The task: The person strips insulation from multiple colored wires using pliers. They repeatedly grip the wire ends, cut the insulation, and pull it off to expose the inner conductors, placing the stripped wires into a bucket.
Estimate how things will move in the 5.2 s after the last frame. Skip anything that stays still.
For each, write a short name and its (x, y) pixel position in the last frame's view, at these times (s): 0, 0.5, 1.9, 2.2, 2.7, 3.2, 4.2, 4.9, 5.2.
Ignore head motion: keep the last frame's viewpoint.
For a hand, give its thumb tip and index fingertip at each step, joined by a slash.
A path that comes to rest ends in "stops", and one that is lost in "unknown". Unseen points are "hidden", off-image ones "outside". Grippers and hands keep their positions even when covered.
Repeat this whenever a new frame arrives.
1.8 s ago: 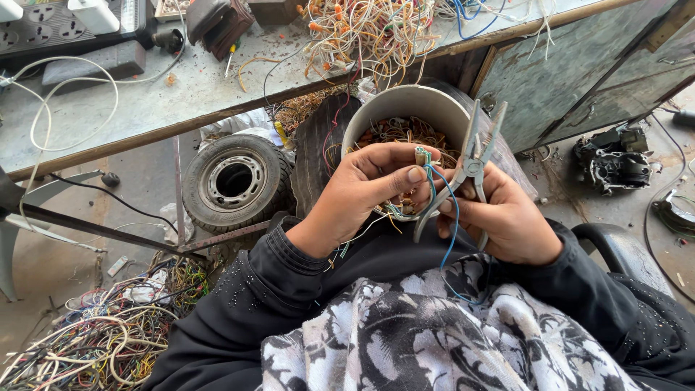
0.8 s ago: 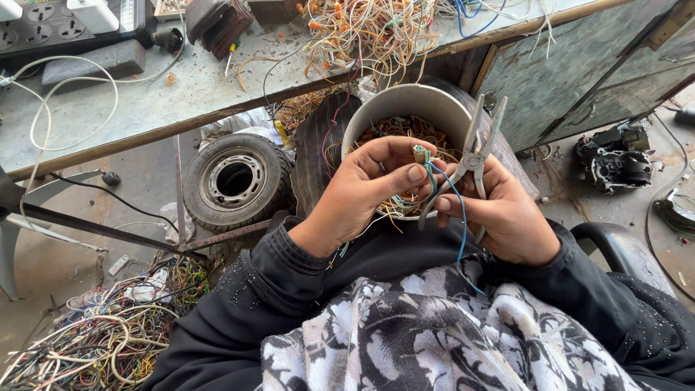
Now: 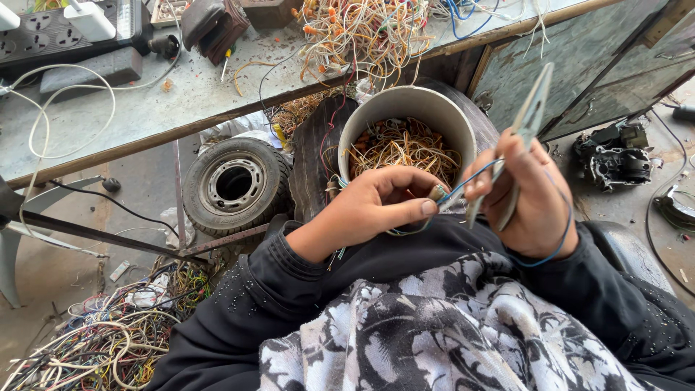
metal long-nose pliers: (518, 139) (556, 81) (465, 151) (462, 161) (467, 158) (491, 142) (459, 151) (481, 166) (488, 169)
bundle of blue, green and white wires: (447, 200) (373, 147) (430, 178) (430, 176) (432, 176) (446, 195) (428, 204) (435, 203) (431, 190)
left hand: (429, 207)/(441, 190) (360, 131)/(380, 124) (415, 179)/(425, 153) (415, 171)/(421, 148) (416, 167)/(420, 144) (427, 187)/(438, 165) (434, 197)/(438, 172) (432, 197)/(442, 176) (404, 157)/(414, 144)
right hand: (521, 141)/(503, 158) (537, 129)/(550, 105) (452, 191)/(456, 166) (450, 190)/(460, 173) (448, 191)/(469, 178) (465, 176)/(484, 160) (440, 198)/(442, 155) (447, 188)/(456, 155) (443, 193)/(466, 163)

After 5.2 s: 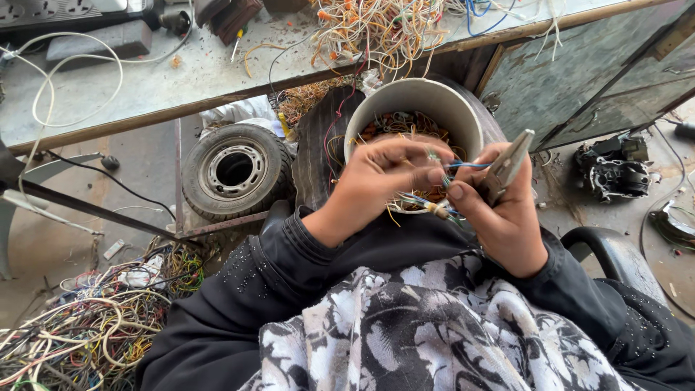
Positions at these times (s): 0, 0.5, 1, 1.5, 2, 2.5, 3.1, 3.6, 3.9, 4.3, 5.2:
metal long-nose pliers: (503, 172) (517, 166) (453, 210) (416, 277) (529, 122) (576, 135) (466, 203) (453, 204) (450, 206) (487, 187) (421, 230)
bundle of blue, green and white wires: (443, 190) (440, 185) (420, 178) (341, 230) (441, 210) (408, 211) (408, 211) (408, 211) (408, 211) (441, 152) (419, 126)
left hand: (421, 155)/(431, 142) (404, 153)/(422, 134) (396, 142)/(408, 124) (271, 70)/(288, 70) (368, 131)/(382, 116) (398, 173)/(419, 174) (420, 177)/(432, 165) (401, 156)/(407, 106) (416, 170)/(429, 137) (409, 157)/(420, 140) (387, 139)/(402, 126)
right hand: (456, 193)/(481, 164) (478, 172)/(487, 165) (436, 213)/(440, 199) (422, 272)/(410, 250) (488, 132)/(493, 130) (526, 143)/(533, 141) (452, 217)/(452, 193) (448, 220)/(447, 194) (448, 218)/(443, 194) (448, 206)/(461, 184) (440, 258)/(421, 240)

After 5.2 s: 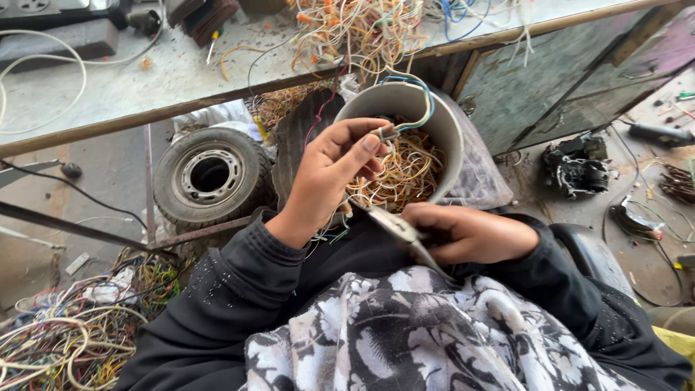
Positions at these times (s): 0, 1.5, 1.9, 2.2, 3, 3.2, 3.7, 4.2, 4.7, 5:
metal long-nose pliers: (402, 231) (420, 175) (416, 194) (418, 187) (435, 187) (436, 179) (432, 185) (427, 174) stops
bundle of blue, green and white wires: (400, 128) (387, 122) (410, 153) (415, 169) (421, 174) (421, 175) (425, 175) (413, 169) (420, 176) (419, 170)
left hand: (370, 140)/(384, 128) (355, 135)/(375, 129) (378, 154)/(395, 154) (386, 164)/(399, 166) (402, 177)/(410, 171) (406, 184)/(414, 163) (405, 188)/(419, 161) (397, 181)/(390, 169) (396, 183)/(386, 181) (397, 181)/(385, 179)
right hand: (420, 259)/(402, 242) (414, 234)/(436, 184) (414, 249)/(434, 193) (441, 229)/(427, 179) (433, 213)/(414, 184) (438, 206)/(418, 186) (432, 210)/(429, 175) (432, 216)/(421, 193) (433, 224)/(428, 201) (435, 216)/(430, 195)

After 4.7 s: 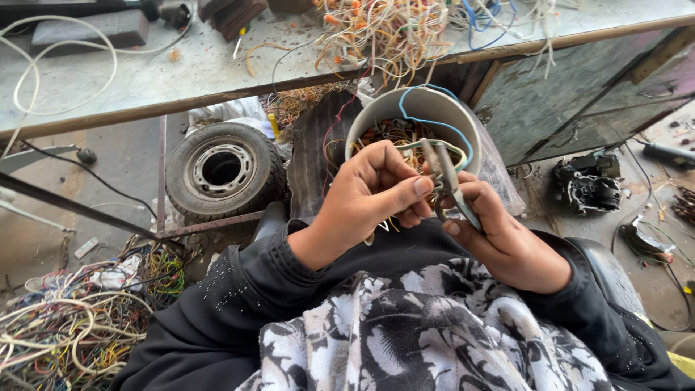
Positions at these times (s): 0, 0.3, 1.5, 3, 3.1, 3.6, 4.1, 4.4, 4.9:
metal long-nose pliers: (448, 184) (447, 179) (444, 194) (453, 198) (452, 198) (442, 181) (441, 172) stops
bundle of blue, green and white wires: (439, 176) (441, 169) (444, 181) (444, 183) (443, 183) (433, 177) (428, 166) stops
left hand: (417, 181)/(406, 179) (419, 179)/(406, 176) (425, 196)/(411, 189) (429, 205)/(418, 196) (429, 204)/(419, 196) (422, 187)/(414, 179) (415, 172)/(417, 156) (416, 174)/(420, 155) (418, 176)/(415, 158)
right hand: (450, 225)/(446, 201) (453, 217)/(448, 196) (456, 230)/(445, 209) (436, 231)/(442, 202) (432, 230)/(440, 205) (440, 209)/(438, 192) (453, 196)/(444, 189) (453, 196)/(443, 182) (451, 200)/(448, 187)

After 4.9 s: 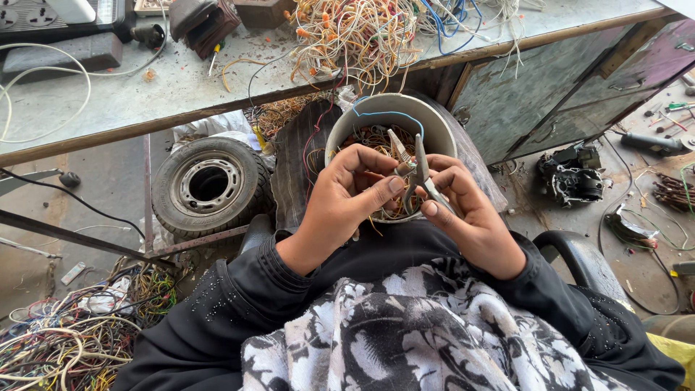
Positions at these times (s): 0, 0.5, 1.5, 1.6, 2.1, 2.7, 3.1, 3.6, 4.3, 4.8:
metal long-nose pliers: (418, 176) (412, 185) (418, 186) (418, 187) (422, 192) (410, 195) (410, 198) (419, 195) (422, 197) (433, 225)
bundle of blue, green and white wires: (405, 169) (398, 180) (402, 183) (402, 185) (406, 190) (395, 196) (397, 195) (403, 194) (408, 198) (419, 232)
left hand: (394, 183)/(391, 167) (395, 195)/(386, 180) (403, 197)/(392, 179) (405, 200)/(396, 181) (409, 209)/(398, 190) (402, 204)/(390, 190) (404, 205)/(389, 194) (409, 210)/(398, 191) (416, 216)/(407, 189) (444, 261)/(420, 210)
right hand: (428, 205)/(425, 193) (418, 229)/(412, 201) (412, 225)/(416, 188) (411, 223)/(412, 196) (413, 216)/(414, 205) (408, 234)/(396, 193) (407, 235)/(396, 188) (408, 224)/(407, 190) (414, 217)/(407, 190) (414, 233)/(421, 219)

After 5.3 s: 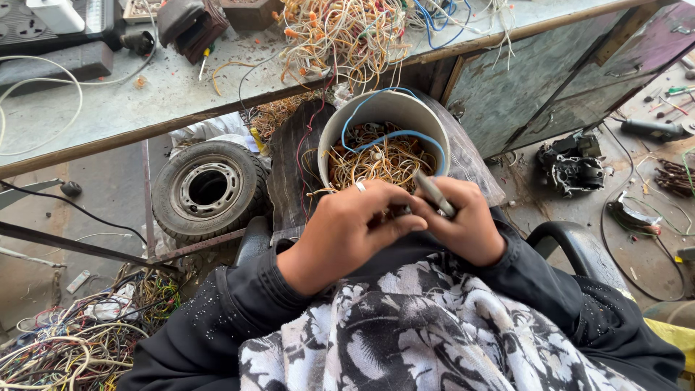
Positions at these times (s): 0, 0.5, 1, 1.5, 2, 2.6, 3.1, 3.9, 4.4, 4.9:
metal long-nose pliers: (434, 195) (407, 171) (415, 164) (422, 166) (446, 176) (445, 168) (416, 187) (422, 179) (419, 180) (411, 183)
bundle of blue, green and white wires: (404, 209) (392, 183) (388, 184) (401, 198) (417, 197) (416, 196) (407, 217) (397, 203) (395, 204) (404, 201)
left hand: (418, 228)/(408, 204) (396, 192)/(406, 177) (386, 182)/(399, 163) (392, 187)/(402, 168) (393, 185)/(402, 170) (396, 192)/(401, 175) (399, 197)/(392, 183) (382, 174)/(395, 152) (385, 182)/(391, 161) (391, 186)/(386, 167)
right hand: (414, 206)/(419, 203) (420, 188)/(413, 181) (428, 186)/(417, 175) (421, 200)/(424, 181) (426, 208)/(437, 193) (427, 200)/(439, 167) (414, 211)/(412, 196) (419, 200)/(406, 185) (416, 202)/(403, 181) (410, 203)/(403, 164)

